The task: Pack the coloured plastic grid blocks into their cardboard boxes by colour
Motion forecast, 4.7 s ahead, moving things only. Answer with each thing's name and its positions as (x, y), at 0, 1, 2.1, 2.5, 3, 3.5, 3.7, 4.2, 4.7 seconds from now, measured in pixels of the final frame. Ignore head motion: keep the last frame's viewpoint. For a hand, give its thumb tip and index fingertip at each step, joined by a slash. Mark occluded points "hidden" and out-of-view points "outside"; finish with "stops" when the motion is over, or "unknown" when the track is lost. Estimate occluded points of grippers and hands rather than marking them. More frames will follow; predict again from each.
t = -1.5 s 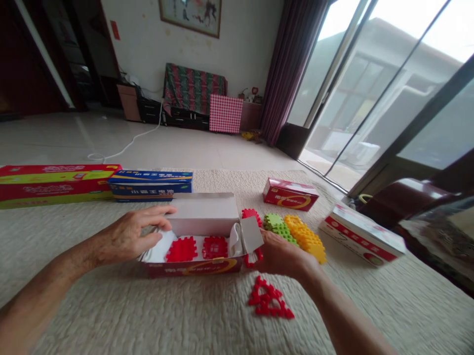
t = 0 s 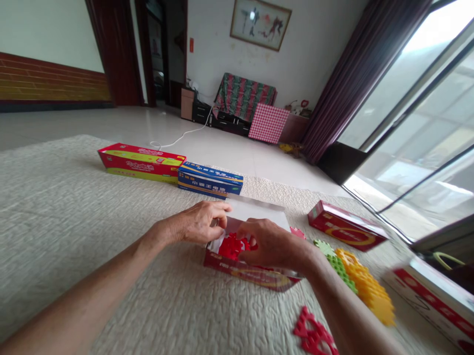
red toothed plastic block: (298, 234) (298, 234) (298, 234) (298, 234) (298, 234) (298, 234) (298, 234) (301, 238) (306, 239)
right hand: (244, 252)/(236, 241) (237, 245)/(232, 247) (247, 235)/(245, 239) (236, 255)/(238, 245) (238, 253)/(242, 251) (262, 236)/(261, 236) (323, 222)/(316, 223) (307, 245)/(296, 232) (309, 245)/(301, 234)

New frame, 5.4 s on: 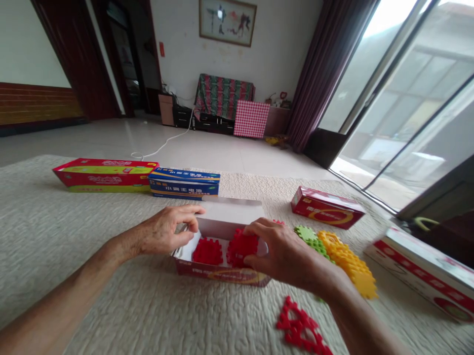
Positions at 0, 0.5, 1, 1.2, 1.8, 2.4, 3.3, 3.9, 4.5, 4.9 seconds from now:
red toothed plastic block: (243, 246) (243, 256) (243, 256) (243, 256) (231, 257) (232, 259) (236, 258) stops
red square grid block: hidden (277, 227) (277, 227) (277, 227) (277, 227) (277, 227) (278, 229) (260, 220) (206, 253) (202, 251)
right hand: (250, 257)/(244, 243) (275, 227)/(272, 222) (295, 234)/(284, 223) (288, 224)/(277, 219) (241, 251)/(240, 262) (237, 246)/(232, 256) (279, 237)/(275, 232) (257, 232)/(253, 217) (202, 259)/(209, 252) (196, 261)/(205, 251)

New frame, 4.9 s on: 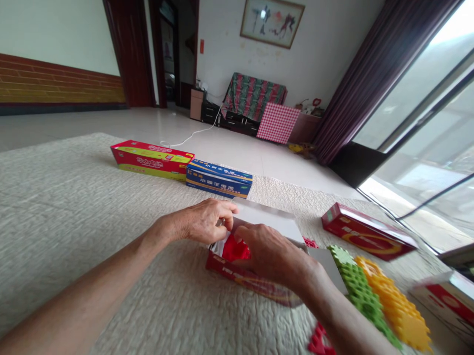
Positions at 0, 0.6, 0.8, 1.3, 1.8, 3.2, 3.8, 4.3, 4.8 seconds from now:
red window grid block: (311, 244) (311, 244) (311, 244) (312, 246) (315, 233) (269, 261) stops
right hand: (233, 258)/(241, 250) (306, 230)/(300, 229) (337, 251)/(323, 235) (316, 258)/(309, 246) (319, 246)/(310, 226) (287, 267)/(289, 257) (336, 256)/(319, 235) (312, 256)/(309, 252) (311, 253)/(307, 255)

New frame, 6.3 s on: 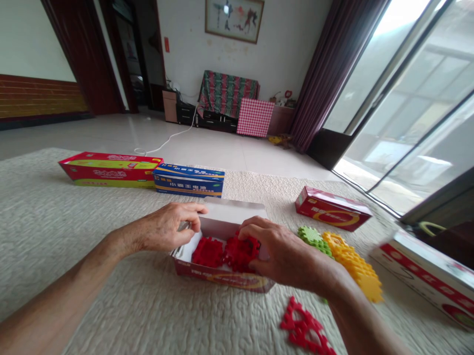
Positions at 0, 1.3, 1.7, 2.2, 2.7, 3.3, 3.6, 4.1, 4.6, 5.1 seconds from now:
red toothed plastic block: hidden (292, 216) (304, 195) (243, 249) (248, 261) stops
red triangular grid block: (310, 335) (310, 335) (310, 335) (310, 335) (310, 335) (313, 342) (315, 346) (334, 326) (219, 266) (215, 272)
left hand: (186, 230)/(194, 236) (189, 230)/(194, 236) (187, 230)/(195, 236) (186, 230)/(193, 236) (187, 231)/(195, 236) (190, 245)/(195, 252) (194, 248)/(200, 253) stops
right hand: (254, 256)/(240, 248) (293, 226)/(287, 209) (296, 209)/(297, 186) (252, 257)/(252, 250) (262, 234)/(256, 222) (324, 346)/(299, 306) outside/(294, 338) (332, 327)/(308, 293) (229, 268)/(217, 261) (326, 324)/(316, 323)

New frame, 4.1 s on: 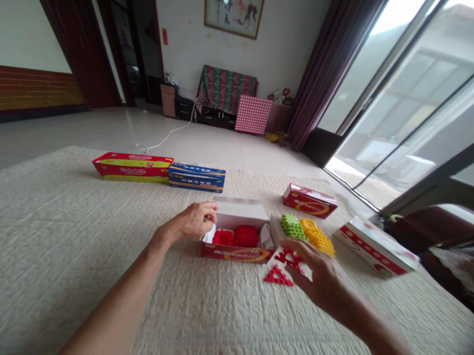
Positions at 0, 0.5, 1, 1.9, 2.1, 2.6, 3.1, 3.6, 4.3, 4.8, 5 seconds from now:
red triangular grid block: (290, 260) (225, 234) (222, 238) (222, 238) (222, 238) (222, 238) hidden hidden hidden hidden hidden
red triangular grid block: (277, 276) (277, 276) (277, 276) (242, 235) (232, 234) (240, 236) hidden hidden hidden hidden hidden
left hand: (207, 223)/(214, 228) (207, 222)/(215, 227) (207, 223)/(213, 228) (207, 223)/(214, 228) (207, 222)/(214, 227) (208, 221)/(216, 225) (191, 211)/(193, 206) unknown
right hand: (289, 262)/(278, 246) (231, 236)/(223, 232) (287, 261)/(281, 261) (242, 241)/(236, 235) (236, 236)/(232, 234) (270, 218)/(267, 211) (285, 249)/(286, 232) (277, 252)/(271, 244) (278, 250)/(283, 230) (279, 253)/(276, 238) (276, 251)/(274, 239)

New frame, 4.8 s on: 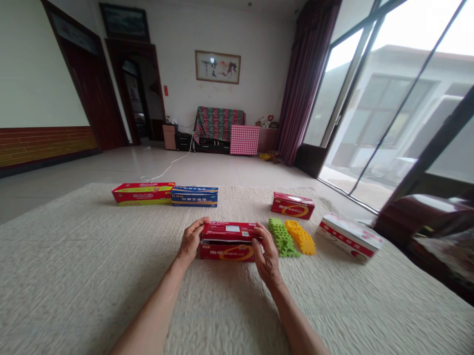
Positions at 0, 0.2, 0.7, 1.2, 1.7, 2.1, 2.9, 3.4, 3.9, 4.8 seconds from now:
red cardboard box with white lining: (228, 243) (228, 243) (228, 243) (228, 243) (228, 242) (230, 241) (239, 221) (242, 200) stops
red cardboard box with gold swirl: (293, 206) (293, 206) (293, 206) (293, 206) (293, 206) (293, 206) (293, 206) (293, 206) (295, 206) (267, 208)
left hand: (207, 224)/(209, 222) (205, 221)/(209, 219) (207, 226)/(211, 224) (208, 231)/(212, 227) (209, 235)/(213, 230) (210, 236)/(215, 229) (226, 226)/(234, 215) (234, 204)/(239, 197) (252, 204)/(257, 192) (254, 204)/(253, 199)
right hand: (257, 241)/(254, 230) (255, 240)/(252, 232) (255, 242)/(251, 235) (254, 243)/(249, 237) (248, 247)/(244, 240) (249, 244)/(260, 229) (250, 230)/(261, 218) (244, 214)/(256, 201) (283, 199)/(290, 183) (292, 203)/(290, 200)

